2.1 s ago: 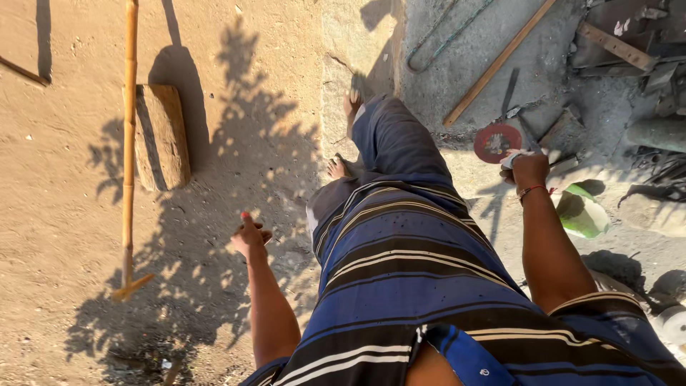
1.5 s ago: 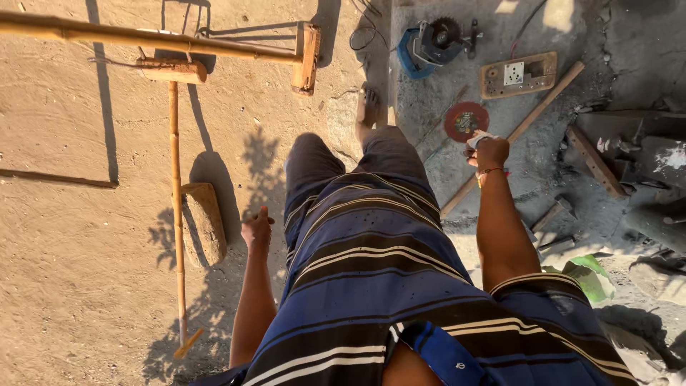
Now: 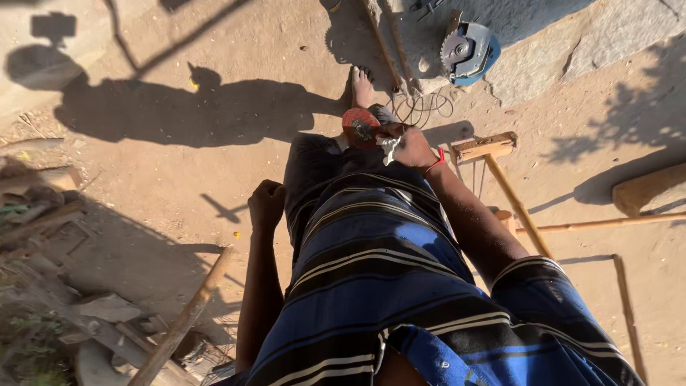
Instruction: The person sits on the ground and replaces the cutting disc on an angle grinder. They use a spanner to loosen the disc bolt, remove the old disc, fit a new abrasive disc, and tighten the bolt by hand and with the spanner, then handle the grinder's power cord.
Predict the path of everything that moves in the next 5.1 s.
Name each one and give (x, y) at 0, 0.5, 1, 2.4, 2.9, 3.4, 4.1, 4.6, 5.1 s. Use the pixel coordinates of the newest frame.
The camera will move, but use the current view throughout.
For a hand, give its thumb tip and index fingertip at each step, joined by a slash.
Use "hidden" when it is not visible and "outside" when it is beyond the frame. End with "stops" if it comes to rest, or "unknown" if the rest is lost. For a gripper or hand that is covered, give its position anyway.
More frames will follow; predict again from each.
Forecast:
red abrasive cutting disc: (361, 128) (352, 192) (376, 162) (424, 24) stops
flat ring spanner: (424, 4) hidden hidden hidden (435, 47) (445, 45) (447, 52) (442, 49) (437, 46)
T-handle socket wrench: (431, 7) hidden hidden hidden (422, 57) (430, 78) (442, 93) (445, 68) (448, 43)
left hand: (280, 185)/(280, 184) (239, 133)/(227, 127) (245, 151)/(236, 148) unknown
right hand: (376, 140)/(377, 128) (345, 211)/(340, 220) (357, 182)/(350, 185) (385, 69)/(395, 59) (394, 56)/(405, 48) (418, 96)/(420, 96) (435, 116)/(437, 118) unknown

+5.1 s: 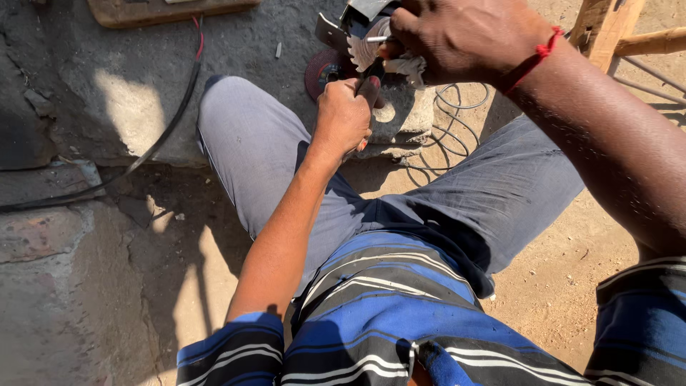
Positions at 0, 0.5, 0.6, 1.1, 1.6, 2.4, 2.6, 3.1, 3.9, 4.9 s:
flat ring spanner: (368, 75) (363, 78) (367, 73) (362, 78) (376, 85) (396, 96) (399, 77) (384, 64) (403, 77) (426, 75)
T-handle socket wrench: (378, 40) hidden hidden hidden hidden hidden hidden (419, 51) hidden (470, 45)
left hand: (376, 78)/(380, 109) (374, 81)/(377, 109) (375, 82)/(378, 112) (376, 86)/(380, 114) (380, 91)/(380, 121) (408, 84)/(418, 119) (406, 89)/(413, 126) (363, 66)/(355, 100) (405, 88)/(398, 118) (425, 99)/(419, 120)
right hand: (400, 56)/(400, 23) (386, 59)/(349, 22) (396, 56)/(366, 27) (354, 36)/(364, 23) (389, 71)/(375, 51) (350, 16)/(360, 33) (395, 17)/(401, 29) (449, 92)/(420, 88) (474, 85)/(440, 74) (474, 84)/(481, 81)

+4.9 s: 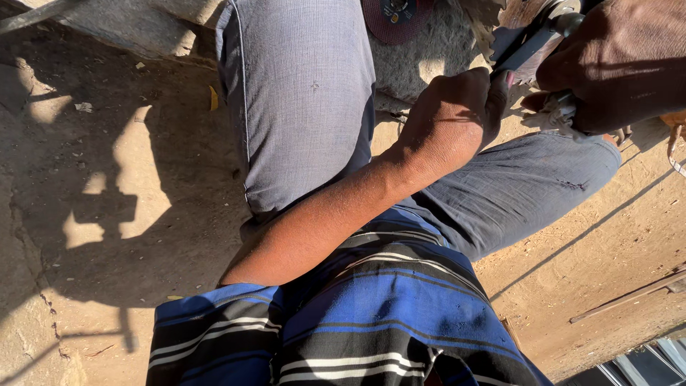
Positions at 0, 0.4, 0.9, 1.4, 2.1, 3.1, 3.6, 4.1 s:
flat ring spanner: (527, 50) (532, 53) (429, 112) hidden hidden hidden hidden hidden
T-handle socket wrench: (570, 24) (583, 17) (450, 126) (454, 93) stops
left hand: (510, 83)/(484, 101) (518, 82)/(488, 108) (407, 126)/(405, 130) (434, 97)/(434, 70) (454, 69)/outside (472, 80)/(498, 9) (536, 125)/(567, 109) (536, 188)/(565, 184)
right hand: (542, 72)/(549, 71) (643, 8)/(653, 43) (472, 137)/(469, 140) (470, 117)/(479, 103) (512, 15)/(538, 11) outside/(550, 11) (543, 26)/(577, 11) (536, 38)/(577, 11)

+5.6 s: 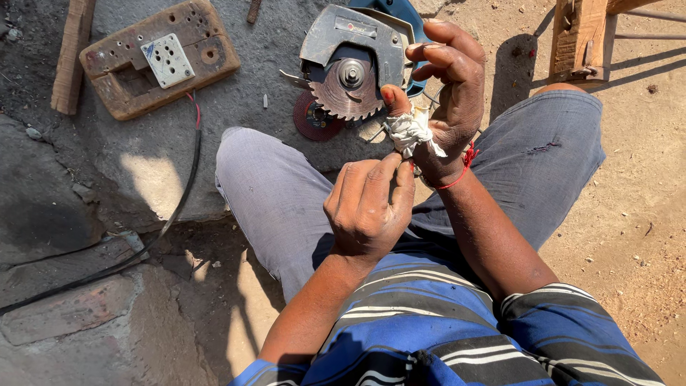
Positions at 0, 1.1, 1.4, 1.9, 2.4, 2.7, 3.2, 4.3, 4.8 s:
toothed circular saw blade: (347, 88) (328, 95) (327, 94) (329, 95) (334, 89) (338, 88) (348, 85) stops
left hand: (406, 162)/(396, 156) (316, 113)/(308, 105) (326, 108)/(321, 102) (334, 110)/(329, 105) (336, 109)/(332, 105) (340, 108)/(339, 105) (350, 101)/(350, 108) (337, 129)/(338, 102) (349, 102)/(355, 110)
right hand: (380, 94)/(429, 51) (338, 84)/(351, 75) (338, 87)/(355, 76) (333, 86)/(364, 75) (344, 92)/(362, 78) (345, 85)/(366, 67) (350, 76)/(372, 66) (374, 81)/(379, 67) (389, 79)/(383, 63)

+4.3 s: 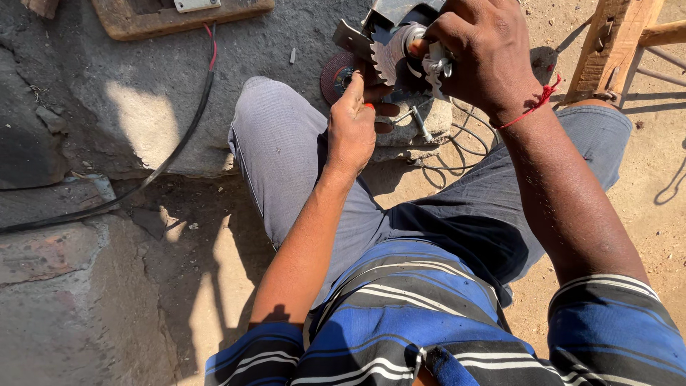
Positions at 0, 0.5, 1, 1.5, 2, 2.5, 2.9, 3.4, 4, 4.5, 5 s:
red abrasive cutting disc: (343, 78) (343, 78) (343, 78) (343, 78) (343, 78) (352, 78) (363, 107) (354, 96) (387, 131) (398, 110) (409, 88)
toothed circular saw blade: (398, 56) (399, 56) (402, 54) (383, 124) (144, 104) (135, 91) stops
blue and grey power cutter: (402, 17) (402, 17) (402, 17) (402, 17) (402, 17) (402, 17) (402, 17) (402, 17) (402, 17) (402, 17) (432, 46)
round metal flange washer: (414, 43) (419, 46) (449, 85) (480, 126) hidden hidden hidden hidden hidden hidden hidden
left hand: (369, 101)/(373, 72) (393, 74)/(395, 84) (392, 77)/(394, 87) (343, 151)/(348, 162) (114, 109)/(128, 123) (247, 71)/(249, 68) (349, 117)/(321, 97) (330, 76)/(325, 61) (367, 111)/(344, 86) (368, 87)/(347, 49) (352, 56)/(350, 43)
right hand: (428, 57)/(441, 41) (441, 58)/(442, 38) (435, 56)/(432, 37) (509, 102)/(476, 121) (424, 147)/(422, 144) (354, 114)/(358, 94) (385, 158)/(383, 145) (365, 151)/(370, 140) (406, 161)/(394, 142) (412, 135)/(410, 149) (424, 111)/(415, 121)

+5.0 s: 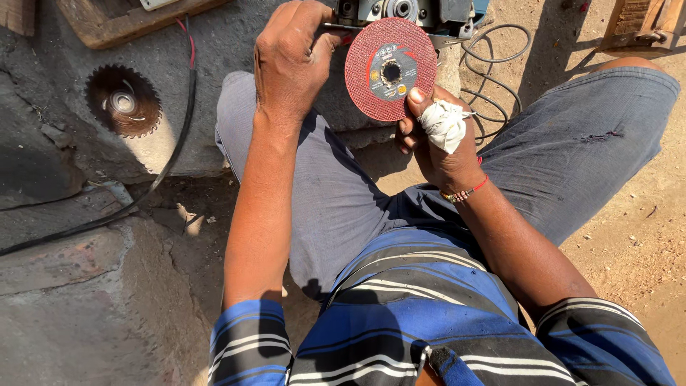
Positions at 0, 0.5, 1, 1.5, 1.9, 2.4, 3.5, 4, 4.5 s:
red abrasive cutting disc: (391, 71) (402, 14) (403, 18) (401, 23) (401, 23) (401, 23) (392, 22) stops
blue and grey power cutter: (420, 13) (442, 9) (446, 19) stops
round metal flange washer: hidden hidden hidden (427, 121) (412, 112) (406, 64) (412, 12) stops
left hand: (333, 35)/(327, 21) (341, 40)/(330, 27) (267, 26)/(254, 11) (355, 110)/(351, 81) (414, 125)/(410, 114) (413, 75)/(410, 80) (395, 38)/(394, 62) stops
right hand: (417, 92)/(409, 103) (422, 39)/(416, 60) (421, 43)/(413, 65) (433, 129)/(423, 99) (427, 134)/(423, 100) (434, 94)/(420, 51) (447, 27)/(430, 3) outside (451, 20)/(430, 7)

